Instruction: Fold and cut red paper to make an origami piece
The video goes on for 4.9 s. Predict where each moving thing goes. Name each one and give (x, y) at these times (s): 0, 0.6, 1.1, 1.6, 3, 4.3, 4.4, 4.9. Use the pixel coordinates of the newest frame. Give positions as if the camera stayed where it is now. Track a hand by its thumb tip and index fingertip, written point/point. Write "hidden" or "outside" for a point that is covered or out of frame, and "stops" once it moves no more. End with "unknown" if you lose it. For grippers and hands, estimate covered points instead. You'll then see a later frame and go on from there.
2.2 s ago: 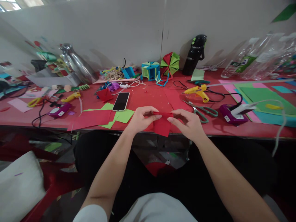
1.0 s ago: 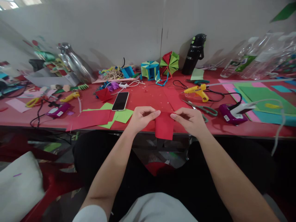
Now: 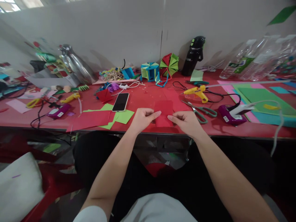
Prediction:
red origami paper: (164, 114) (162, 109) (160, 113) (163, 113) (157, 128) (163, 135) (163, 135) (161, 132)
left hand: (162, 113)/(155, 120) (162, 114)/(154, 103) (156, 114)/(156, 112) (163, 115)/(163, 111) (157, 116)/(158, 112) (164, 118)/(162, 120) (163, 118)/(160, 120) (159, 115)/(159, 117)
right hand: (167, 117)/(172, 124) (167, 116)/(168, 118) (167, 115)/(165, 113) (166, 116)/(169, 106) (171, 114)/(170, 112) (165, 118)/(167, 122) stops

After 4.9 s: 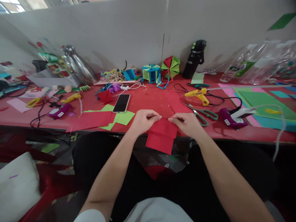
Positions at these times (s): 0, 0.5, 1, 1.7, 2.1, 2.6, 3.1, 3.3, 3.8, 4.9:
red origami paper: (162, 134) (163, 131) (161, 124) (161, 130) (157, 129) (156, 126) (164, 128) (162, 126) (162, 114) (161, 118)
left hand: (161, 117)/(160, 119) (158, 112)/(157, 116) (157, 120)/(160, 116) (161, 123)/(160, 113) (159, 116)/(158, 115) (155, 117)/(159, 111) (160, 117)/(157, 112) (158, 115)/(155, 109) (151, 112)/(146, 98) (154, 126)/(159, 115)
right hand: (169, 119)/(170, 123) (173, 116)/(173, 119) (164, 131)/(164, 109) (172, 114)/(173, 111) (172, 115)/(172, 110) (176, 114)/(173, 113) (173, 112)/(176, 104) (173, 111)/(174, 113) (171, 111)/(172, 102) (162, 119)/(166, 121)

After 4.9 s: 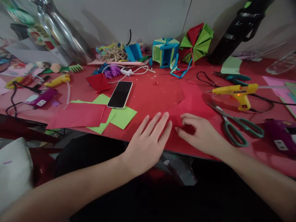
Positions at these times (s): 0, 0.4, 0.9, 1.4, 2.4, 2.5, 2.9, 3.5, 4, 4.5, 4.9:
red origami paper: (175, 128) (171, 126) (169, 126) (169, 126) (170, 125) (170, 125) (173, 125) (173, 120) (174, 121) (180, 121) (185, 116)
left hand: (162, 141)/(172, 123) (170, 147)/(170, 126) (169, 151)/(168, 127) (169, 152)/(167, 126) (170, 152)/(170, 127) (171, 153)/(170, 128) (174, 158)/(175, 130) (175, 158)/(171, 127) (169, 155)/(171, 127) (175, 156)/(173, 130) (178, 144)/(182, 136)
right hand: (176, 129)/(183, 134) (177, 125)/(177, 124) (177, 125)/(180, 126) (178, 126)/(181, 127) (177, 124)/(180, 124) (177, 125)/(179, 121) (182, 122)/(178, 122) (183, 154)/(172, 135) (188, 155)/(174, 137) (206, 126)/(207, 112) (192, 108)/(195, 97)

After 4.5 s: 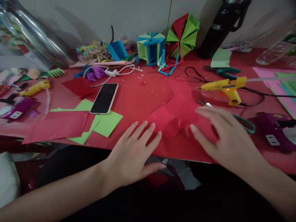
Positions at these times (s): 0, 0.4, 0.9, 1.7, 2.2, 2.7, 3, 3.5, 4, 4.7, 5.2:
red origami paper: (167, 125) (172, 119) (163, 120) (162, 121) stops
left hand: (162, 166)/(160, 135) (164, 153)/(169, 142) (163, 136)/(168, 121) (161, 132)/(159, 108) (161, 132)/(163, 110) (161, 134)/(163, 110) (160, 134)/(163, 108) (160, 134)/(163, 106) (161, 135)/(162, 106) (161, 135)/(159, 103) (160, 135)/(159, 103)
right hand: (194, 129)/(195, 113) (180, 108)/(182, 97) (171, 108)/(166, 104) (175, 115)/(164, 112) (176, 115)/(165, 113) (175, 115)/(166, 115) (175, 116)/(166, 115) (176, 118)/(166, 116) (175, 117)/(165, 112) (175, 118)/(165, 116) (174, 117)/(165, 116)

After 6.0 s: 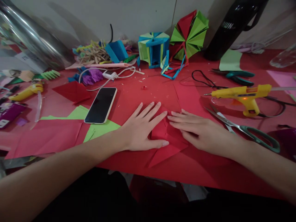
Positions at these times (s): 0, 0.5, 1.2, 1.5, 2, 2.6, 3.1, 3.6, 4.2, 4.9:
red origami paper: (168, 136) (168, 136) (169, 135) (169, 135) (170, 134) (169, 134) (170, 133) (168, 131) (165, 133) (164, 120)
right hand: (183, 129)/(167, 124) (183, 130)/(167, 124) (196, 124)/(181, 112) (185, 134)/(173, 118) (196, 129)/(184, 117) (188, 133)/(179, 121) (189, 133)/(183, 125) (186, 133)/(182, 126) (180, 133)/(173, 123) (189, 117)/(192, 106)

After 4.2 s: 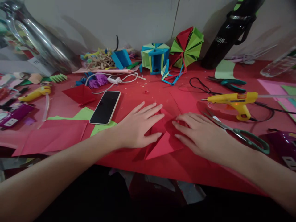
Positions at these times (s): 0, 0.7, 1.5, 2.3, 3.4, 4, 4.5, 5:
red origami paper: (165, 134) (164, 121) (177, 143) (162, 146) (173, 154) (164, 157) (163, 165) (159, 168)
left hand: (162, 136)/(166, 118) (160, 128)/(156, 112) (155, 160)/(160, 145) (162, 142)/(161, 136) (165, 155)/(160, 135) (151, 136)/(161, 139) (171, 153)/(170, 148) (163, 151)/(161, 152)
right hand: (179, 134)/(172, 125) (186, 119)/(189, 109) (204, 129)/(203, 128) (186, 154)/(174, 156) (201, 128)/(191, 126) (195, 144)/(177, 143) (178, 155)/(178, 150) (178, 152)/(178, 155)

